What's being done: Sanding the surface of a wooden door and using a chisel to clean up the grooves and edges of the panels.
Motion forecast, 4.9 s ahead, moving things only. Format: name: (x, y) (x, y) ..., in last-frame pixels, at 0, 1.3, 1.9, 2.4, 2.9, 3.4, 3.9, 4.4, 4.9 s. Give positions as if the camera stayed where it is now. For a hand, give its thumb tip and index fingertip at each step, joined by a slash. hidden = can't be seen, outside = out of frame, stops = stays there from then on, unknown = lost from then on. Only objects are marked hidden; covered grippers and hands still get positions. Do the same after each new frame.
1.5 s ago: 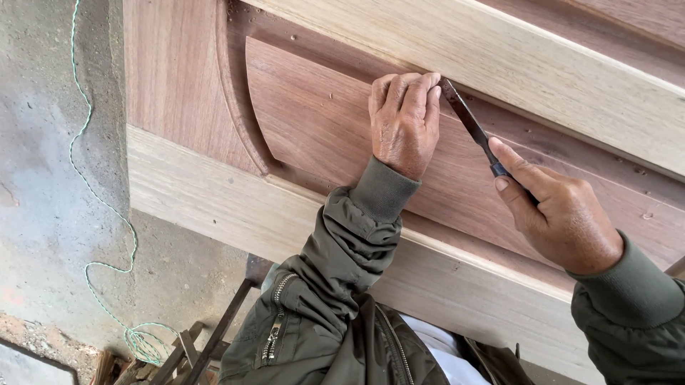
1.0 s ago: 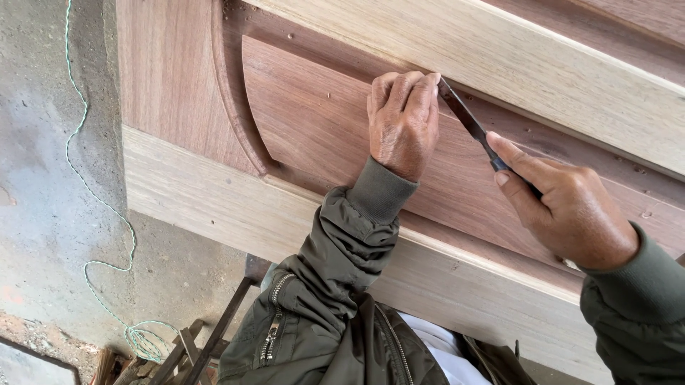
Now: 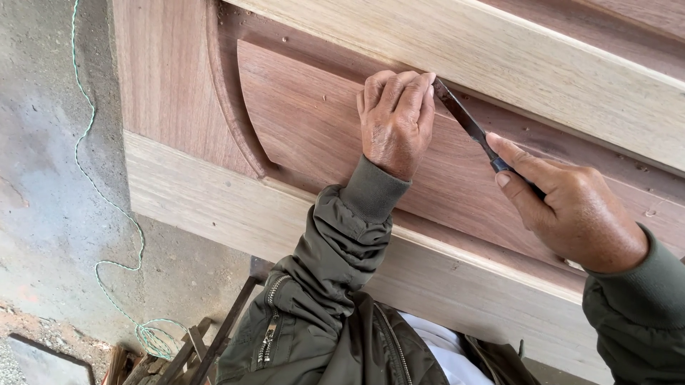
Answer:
chisel with dark blue handle: (492, 156) (497, 168) (513, 184) (513, 186) (414, 217) (351, 230) (350, 233) (345, 229) (336, 225)
folded piece of sandpaper: hidden hidden hidden (604, 265) (604, 265) (640, 286) outside (637, 171) (396, 81)
left hand: (430, 82)/(430, 74) (430, 91)/(415, 84) (418, 77)/(423, 90) (270, 58)/(276, 59) (420, 201)/(441, 204) (350, 206)/(361, 216) (349, 213)/(358, 219) (347, 210)/(359, 219) (342, 209)/(352, 220)
right hand: (504, 183)/(494, 136) (507, 199)/(498, 152) (524, 217)/(520, 173) (525, 224)/(522, 178) (440, 268)/(443, 221) (618, 265)/(628, 258) outside (605, 153)/(628, 147) (406, 74)/(421, 74)

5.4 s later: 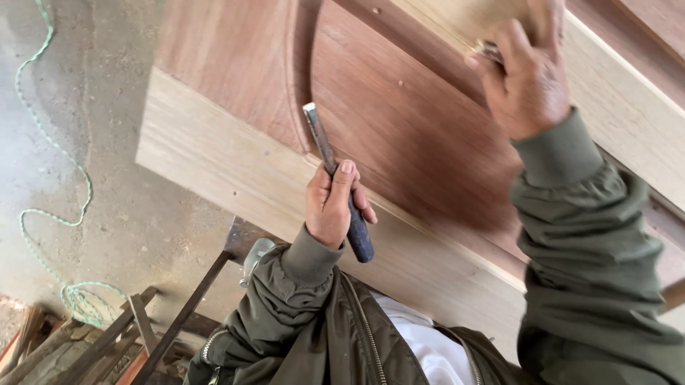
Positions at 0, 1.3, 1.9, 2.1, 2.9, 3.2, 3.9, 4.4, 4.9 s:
chisel with dark blue handle: (337, 182) (182, 73) (183, 78) (177, 79) (178, 69) (175, 64) (182, 67) (181, 69) (68, 32)
folded piece of sandpaper: (488, 50) outside outside outside outside outside outside outside (308, 93)
left hand: (344, 163)/(354, 179) (187, 48)/(207, 71) (184, 50)/(205, 70) (179, 52)/(202, 72) (182, 46)/(205, 68) (181, 43)/(203, 64) (187, 46)/(208, 68) (186, 47)/(206, 72) (76, 6)/(98, 37)
right hand: (477, 52)/(501, 57) outside outside outside outside outside outside outside (344, 121)/(346, 140)

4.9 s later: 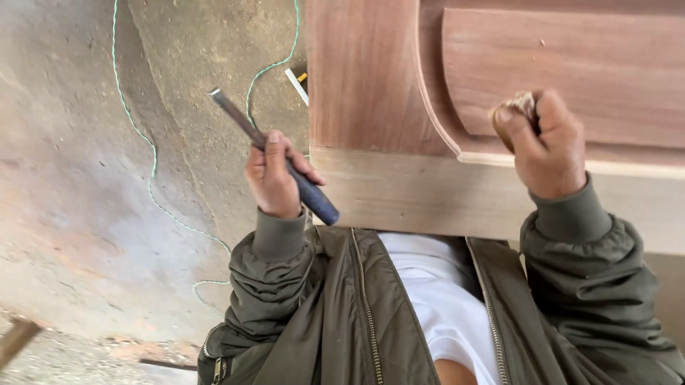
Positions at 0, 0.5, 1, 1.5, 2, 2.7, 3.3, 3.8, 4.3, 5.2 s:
chisel with dark blue handle: (275, 156) (308, 167) (198, 114) (85, 52) outside outside hidden hidden hidden hidden
folded piece of sandpaper: (516, 110) (526, 167) outside outside outside outside outside outside hidden hidden
left hand: (274, 135)/(291, 149) (310, 138)/(322, 161) (199, 87)/(215, 112) (90, 17)/(108, 46) outside outside unknown
right hand: (507, 109)/(522, 127) (523, 160)/(532, 171) outside outside outside (448, 13)/outside outside outside unknown

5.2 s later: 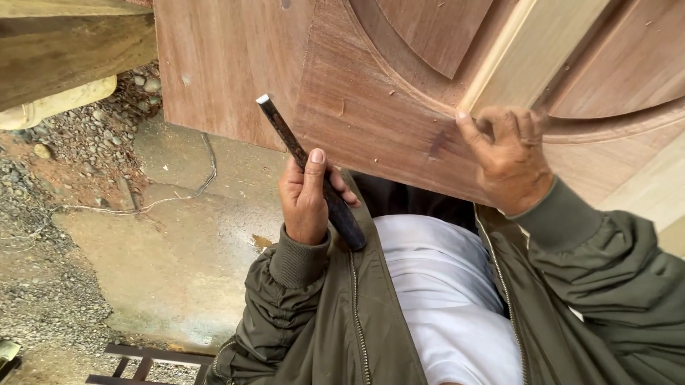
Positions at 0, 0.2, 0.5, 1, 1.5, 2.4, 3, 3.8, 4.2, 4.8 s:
chisel with dark blue handle: (310, 173) (312, 172) (318, 162) (326, 161) (310, 149) (320, 115) (498, 55) (532, 38) (545, 35) outside
left hand: (314, 150)/(328, 167) (315, 149)/(329, 166) (321, 141)/(335, 159) (328, 135)/(342, 159) (315, 124)/(326, 144) (297, 96)/(332, 100) (364, 38)/outside outside outside outside
right hand: (485, 135)/(459, 117) (456, 144)/(444, 115) (473, 141)/(461, 118) (423, 107)/(399, 84) (434, 87)/(434, 95) (406, 185)/(393, 139) (529, 136)/(510, 146) (559, 120)/(536, 106) (612, 109)/(583, 85) outside

